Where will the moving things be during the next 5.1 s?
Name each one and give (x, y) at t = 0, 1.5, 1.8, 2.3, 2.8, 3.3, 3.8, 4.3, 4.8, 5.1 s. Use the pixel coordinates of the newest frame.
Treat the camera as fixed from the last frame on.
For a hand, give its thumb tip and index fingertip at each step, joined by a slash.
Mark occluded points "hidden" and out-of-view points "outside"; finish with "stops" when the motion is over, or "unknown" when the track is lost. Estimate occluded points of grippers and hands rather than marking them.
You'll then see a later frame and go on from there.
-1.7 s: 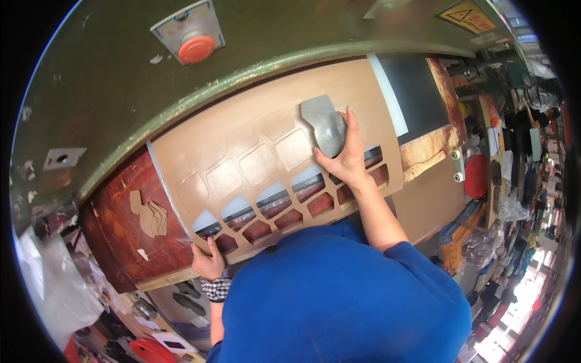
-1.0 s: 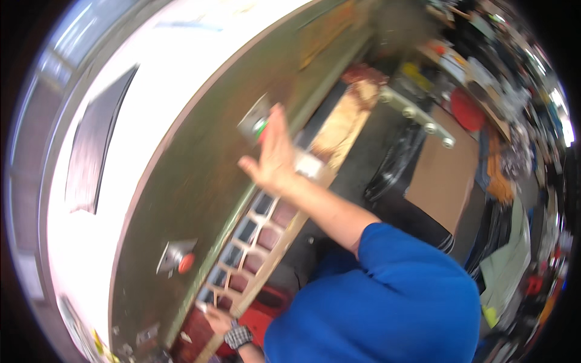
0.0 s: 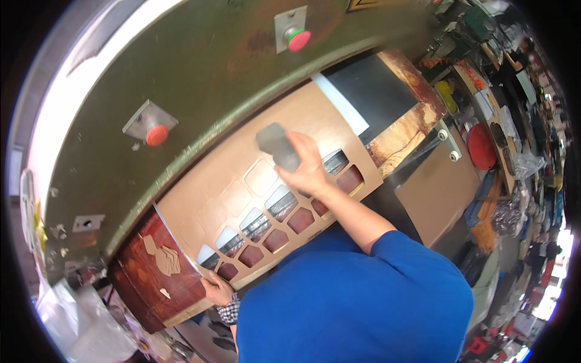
grey metal cutting die: (278, 147) hidden (300, 116) (319, 151) (401, 117) (403, 126) stops
tan leather sheet with cut-outs: (263, 186) (258, 178) (264, 179) (270, 190) (271, 193) (266, 230) (259, 181) (261, 176) (270, 156) (271, 166)
red wooden sliding press table: (277, 200) (274, 168) (279, 167) (284, 203) (268, 212) stops
left hand: (211, 272)/(202, 274) (187, 244)/(184, 242) (190, 250)/(189, 248) (220, 279)/(218, 280) (222, 280)/(225, 285) (191, 293)/(201, 284) (198, 217)/(175, 224) (197, 231)/(173, 225) (184, 250)/(165, 244) (192, 209)/(180, 191)
right hand: (279, 166)/(292, 131) (338, 118)/(340, 121) (346, 124)/(344, 127) (323, 175)/(330, 142) (394, 126)/(407, 110) (318, 262)/(299, 255) (296, 181)/(301, 192) (302, 170)/(304, 181) (312, 141)/(312, 154) (302, 150)/(304, 161)

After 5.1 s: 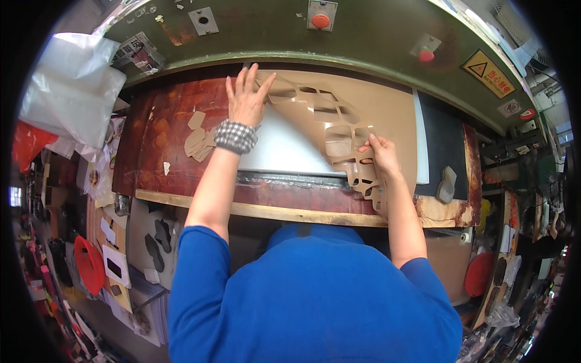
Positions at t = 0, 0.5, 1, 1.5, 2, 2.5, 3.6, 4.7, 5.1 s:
tan leather sheet with cut-outs: (345, 123) (340, 121) (338, 125) (345, 116) (341, 119) (331, 117) (345, 118) (357, 109) (365, 112)
bunch of tan leather cut pieces: hidden hidden hidden hidden hidden (295, 140) (344, 131) (382, 132) (390, 146)
left hand: (259, 101)/(270, 78) (225, 122)/(232, 105) (253, 129)/(258, 121) (290, 122)/(294, 102) (311, 135)/(320, 121) (291, 143)/(297, 131) (335, 138)/(341, 125) (374, 147)/(387, 140) (369, 164)/(370, 153)
right hand: (372, 134)/(366, 143) (366, 133)/(362, 143) (367, 134)/(364, 145) (379, 128)/(373, 136) (376, 117)/(372, 127) (366, 101)/(365, 101) (388, 102)/(385, 110) (391, 91)/(397, 96) (392, 89)/(397, 95)

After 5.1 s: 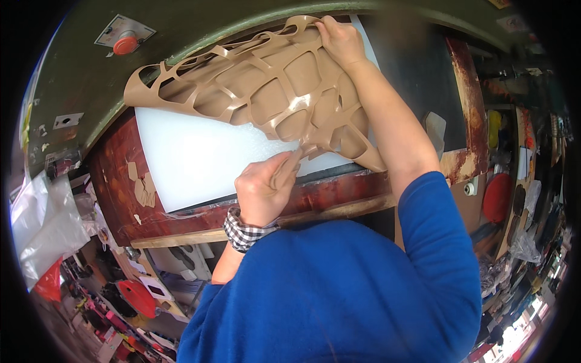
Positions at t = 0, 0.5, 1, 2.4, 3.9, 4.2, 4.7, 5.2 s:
tan leather sheet with cut-outs: (272, 86) (273, 87) (269, 82) (271, 70) (259, 130) (240, 135) (257, 125) (234, 154)
bunch of tan leather cut pieces: (287, 170) (277, 205) (225, 263) (142, 185) stops
left hand: (290, 168)/(287, 153) (283, 209)/(285, 196) (239, 268)/(235, 247) (297, 146)/(291, 171) (250, 193)/(247, 173) (323, 181)/(326, 174) (140, 168)/(120, 169) (184, 221)/(189, 216)
right hand: (315, 24)/(327, 28) (320, 21)/(327, 24) (322, 20)/(327, 21) outside (241, 252)/(255, 238) (306, 243)/(305, 231) (377, 147)/(378, 142) (420, 127)/(432, 122)

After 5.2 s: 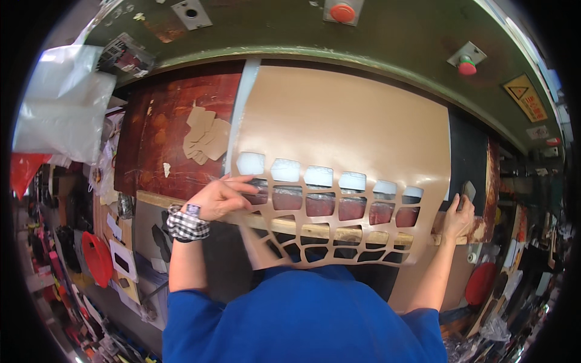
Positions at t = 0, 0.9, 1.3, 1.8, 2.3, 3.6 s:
grey metal cutting die: (467, 196) (315, 121) (276, 124) (282, 83) hidden (309, 127)
tan leather sheet with cut-outs: (336, 159) (340, 153) (329, 139) (336, 122) (338, 107) (333, 147)
red wooden sliding press table: (304, 163) (304, 163) (304, 163) (306, 161) (311, 145) (296, 175)
white cutting board: (331, 145) (331, 145) (331, 145) (336, 120) (335, 97) (322, 130)
left hand: (245, 198)/(250, 197) (255, 143)/(249, 123) (256, 145)/(247, 120) (243, 129)/(238, 128) (248, 100)/(245, 110) (249, 184)/(244, 180)
right hand: (455, 196)/(463, 195) (312, 149)/(337, 126) (266, 147)/(287, 114) (460, 62)/(489, 84) (440, 121)/(460, 128) (296, 151)/(320, 108)

